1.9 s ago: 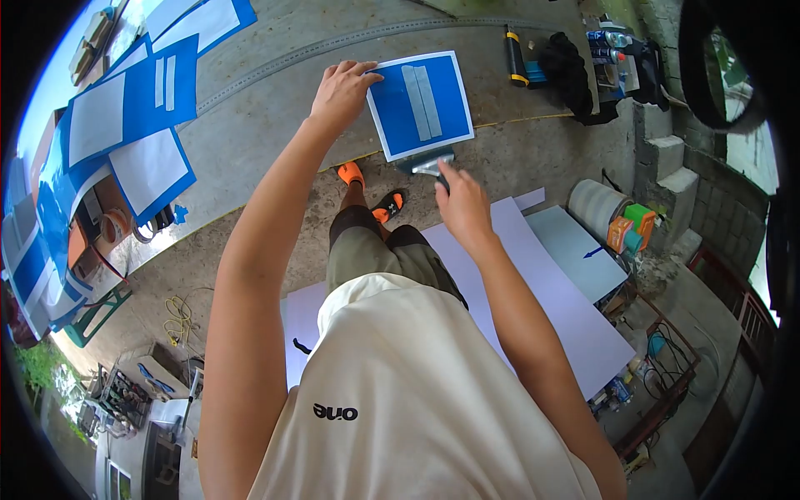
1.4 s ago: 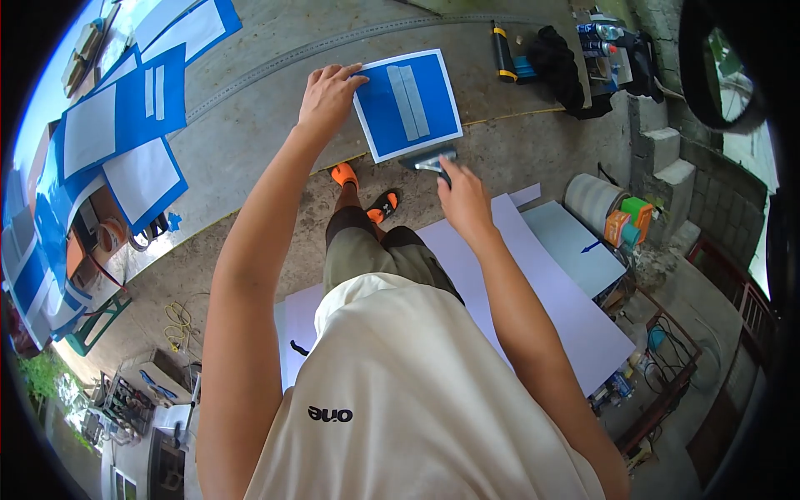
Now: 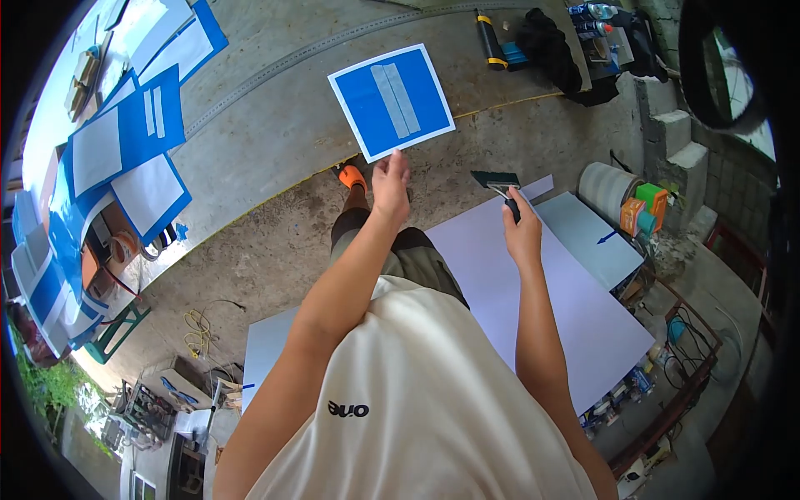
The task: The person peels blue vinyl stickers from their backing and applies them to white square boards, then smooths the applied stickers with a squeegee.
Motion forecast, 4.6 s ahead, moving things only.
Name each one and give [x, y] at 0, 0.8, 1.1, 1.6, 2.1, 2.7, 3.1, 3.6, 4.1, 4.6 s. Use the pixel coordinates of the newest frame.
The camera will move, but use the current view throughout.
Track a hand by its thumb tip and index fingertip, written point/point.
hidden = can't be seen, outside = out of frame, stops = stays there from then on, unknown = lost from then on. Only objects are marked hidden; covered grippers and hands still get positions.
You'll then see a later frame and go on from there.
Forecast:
metal squeegee with black handle: [499, 185] [527, 184] [498, 175] [414, 105] [432, 167] [450, 153] [407, 133] [387, 122] [389, 113] [415, 106]
left hand: [397, 151]/[399, 153] [336, 103]/[340, 104] [389, 64]/[382, 62] [370, 92]/[392, 70] [361, 94]/[386, 71] [364, 88]/[387, 68] stops
right hand: [506, 207]/[511, 190] [533, 212]/[538, 194] [510, 205]/[513, 180] [430, 133]/[430, 110] [445, 183]/[443, 165] [460, 168]/[459, 149] [419, 158]/[419, 138] [398, 150]/[398, 130] [404, 137]/[402, 117] [428, 128]/[427, 110]

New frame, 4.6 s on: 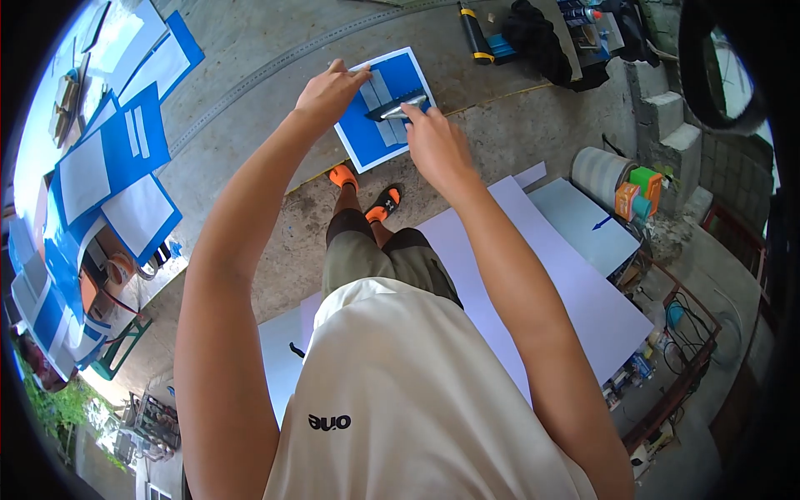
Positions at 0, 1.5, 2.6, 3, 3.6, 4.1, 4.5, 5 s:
white square board with blue sticker: [382, 109] [377, 105] [356, 121] [372, 120] stops
metal squeegee with black handle: [399, 109] [506, 213] [473, 188] [405, 127] [388, 128] [367, 136] [393, 190] [434, 189]
left hand: [346, 91]/[368, 69] [358, 158]/[359, 160] [378, 66]/[376, 45] [358, 99]/[381, 70] [352, 92]/[374, 75] [348, 93]/[373, 74] [350, 88]/[375, 72] [350, 99]/[374, 69]
right hand: [414, 132]/[412, 112] [509, 234]/[513, 218] [484, 218]/[484, 193] [421, 153]/[417, 129] [405, 152]/[401, 129] [382, 160]/[377, 138] [403, 206]/[399, 183] [445, 208]/[442, 188]

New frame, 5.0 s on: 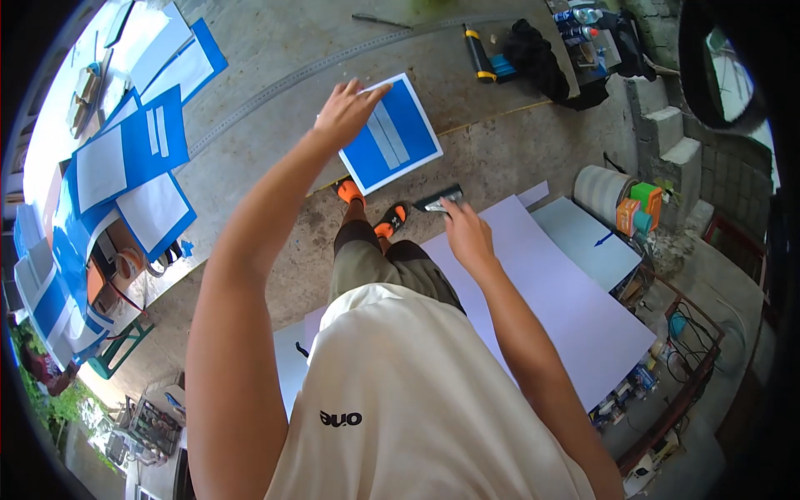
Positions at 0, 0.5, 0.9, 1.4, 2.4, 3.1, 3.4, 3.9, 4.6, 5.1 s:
white square board with blue sticker: [384, 134] [383, 128] [383, 125] [354, 104] [395, 134] [395, 134] [395, 134] [394, 134] [385, 135] [383, 134]
metal squeegee with black handle: [440, 200] [477, 218] [496, 211] [472, 178] [401, 199] [423, 133] [449, 193] [494, 197] [525, 182] [445, 168]
left hand: [364, 113]/[386, 86] [372, 187]/[350, 194] [365, 175]/[350, 177] [297, 126]/[282, 112] [351, 124]/[365, 100] [352, 126]/[365, 101] [350, 128]/[365, 101] [402, 181]/[393, 182] [337, 130]/[320, 105] [376, 91]/[377, 62]
right hand: [450, 217]/[448, 199] [487, 239]/[488, 220] [505, 236]/[507, 216] [485, 207]/[484, 183] [410, 219]/[407, 197] [434, 163]/[432, 144] [461, 211]/[458, 192] [504, 215]/[502, 197] [533, 204]/[533, 185] [459, 195]/[455, 173]

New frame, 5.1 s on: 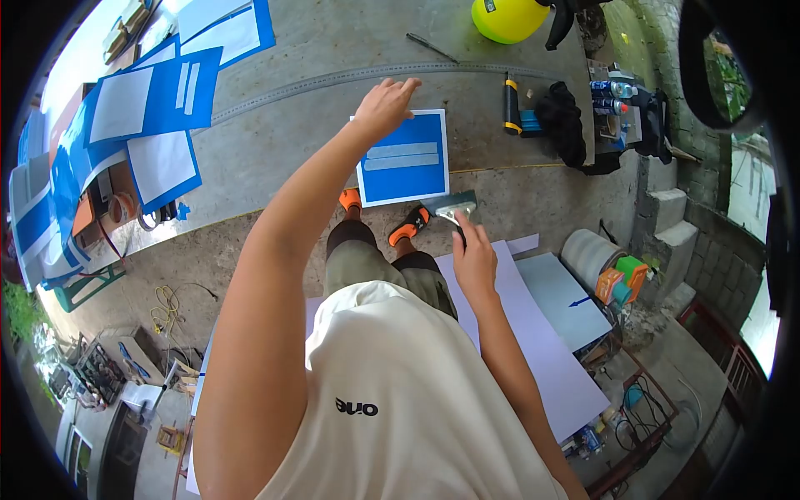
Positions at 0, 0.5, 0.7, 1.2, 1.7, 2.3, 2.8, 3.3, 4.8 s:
white square board with blue sticker: [402, 156] [402, 156] [402, 156] [402, 156] [402, 156] [402, 156] [397, 157] [389, 158] outside
metal squeegee with black handle: [452, 206] [431, 187] [429, 205] [400, 217] [401, 223] [469, 226] [580, 185] [566, 125] hidden
left hand: [409, 114]/[418, 88] [383, 138]/[405, 120] [384, 138]/[406, 121] [379, 135]/[408, 119] [385, 131]/[408, 120] [380, 144]/[400, 127] [367, 206]/[353, 199] [371, 197]/[352, 196] [303, 328]/[299, 328]
right hand: [458, 234]/[460, 213] [437, 213]/[438, 194] [435, 228]/[435, 208] [403, 237]/[405, 216] [408, 239]/[408, 220] [476, 251]/[480, 230] [576, 204]/[585, 195] [568, 143]/[575, 124] [215, 22]/[217, 22]

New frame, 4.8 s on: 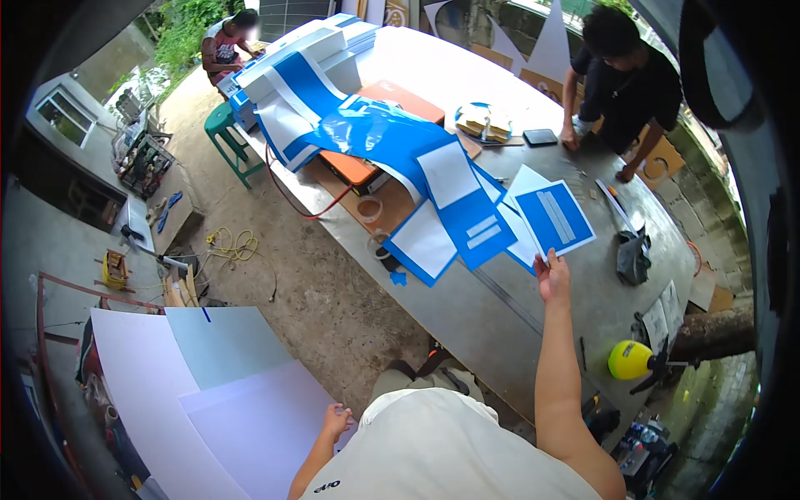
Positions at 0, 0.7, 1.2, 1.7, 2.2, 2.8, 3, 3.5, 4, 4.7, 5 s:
white square board with blue sticker: [554, 219] [459, 80] [443, 82] stops
plain white square board: [525, 184] [525, 184] [525, 184] [525, 184] [525, 184] [531, 194] [532, 195] [544, 202] [478, 288] [488, 376] [539, 412]
left hand: [348, 411]/[340, 406] [315, 348]/[313, 348] [314, 335]/[312, 334] [321, 325]/[319, 324] [320, 362]/[316, 358] [321, 342]/[317, 339] [322, 345]/[319, 342] [404, 266]/[393, 245] [427, 310]/[418, 266] [432, 383]/[431, 337] [477, 415]/[476, 371]
right hand: [551, 248]/[547, 245] [458, 88]/[458, 91] [508, 173]/[512, 175] [549, 252]/[548, 256] [545, 226]/[547, 234] [532, 215]/[554, 229] [535, 214]/[546, 222] [551, 233]/[555, 232] [473, 332]/[487, 326] [473, 420]/[489, 413] [524, 452]/[535, 445]

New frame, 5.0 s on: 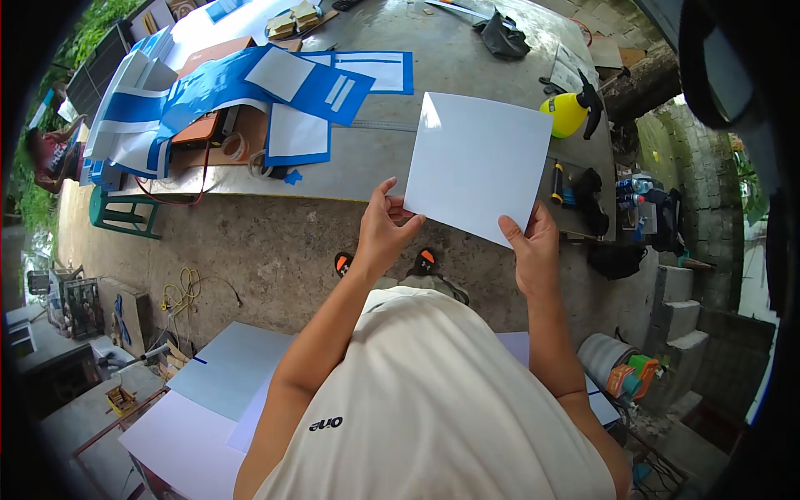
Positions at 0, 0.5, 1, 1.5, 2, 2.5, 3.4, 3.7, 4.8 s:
plain white square board: [478, 166] [522, 172] [515, 162] [516, 158] [506, 165] [511, 166] [510, 165] [509, 163] [484, 173]
left hand: [426, 219]/[393, 182] [467, 220]/[431, 184] [469, 216]/[430, 183] [461, 210]/[429, 178] [463, 214]/[434, 193] [465, 217]/[443, 194] [465, 217]/[446, 196] [466, 216]/[448, 194] [291, 130]/[286, 127]
right hand: [500, 216]/[507, 204] [538, 218]/[544, 207] [535, 207]/[541, 195] [542, 199]/[544, 188] [527, 208]/[531, 202] [531, 212]/[535, 205] [530, 210]/[534, 204] [529, 208]/[533, 202] [502, 190]/[509, 184]

